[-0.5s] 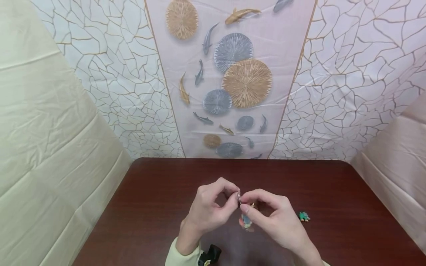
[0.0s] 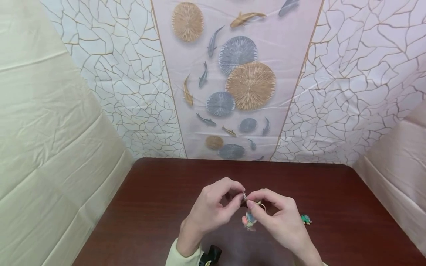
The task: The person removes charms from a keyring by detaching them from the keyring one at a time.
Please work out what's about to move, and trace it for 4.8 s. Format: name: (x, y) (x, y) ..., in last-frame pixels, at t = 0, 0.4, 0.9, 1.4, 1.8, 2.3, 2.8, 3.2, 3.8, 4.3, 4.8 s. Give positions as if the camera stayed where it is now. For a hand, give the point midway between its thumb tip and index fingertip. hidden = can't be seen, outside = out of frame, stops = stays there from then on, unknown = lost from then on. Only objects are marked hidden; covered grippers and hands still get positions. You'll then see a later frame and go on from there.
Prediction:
gold keyring with pastel cartoon charm: (252, 213) (252, 212) (254, 212) (254, 214) (256, 212) (254, 212) (251, 212) (249, 214) (248, 216) (250, 219) (265, 215)
small dark charm with metal clasp: (243, 201) (243, 202) (245, 204) (245, 203) (248, 203) (246, 205) (245, 205) (243, 207) (242, 207) (237, 204) (218, 206)
left hand: (246, 194) (245, 197) (248, 193) (248, 199) (251, 195) (245, 199) (250, 194) (246, 200) (244, 198) (241, 192) (226, 200)
right hand: (252, 203) (252, 203) (253, 202) (255, 203) (257, 200) (255, 202) (255, 201) (254, 203) (253, 205) (256, 206) (266, 203)

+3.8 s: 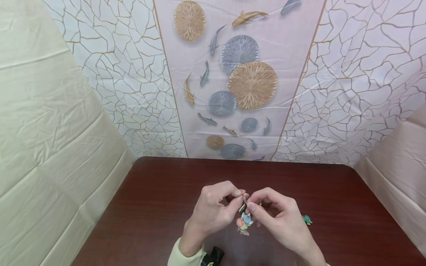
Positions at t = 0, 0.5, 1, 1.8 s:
gold keyring with pastel cartoon charm: (248, 216) (251, 218) (265, 215) hidden
small dark charm with metal clasp: (243, 206) (238, 203) (219, 205) hidden
left hand: (245, 197) (241, 191) (227, 199) unknown
right hand: (254, 204) (257, 205) (267, 203) unknown

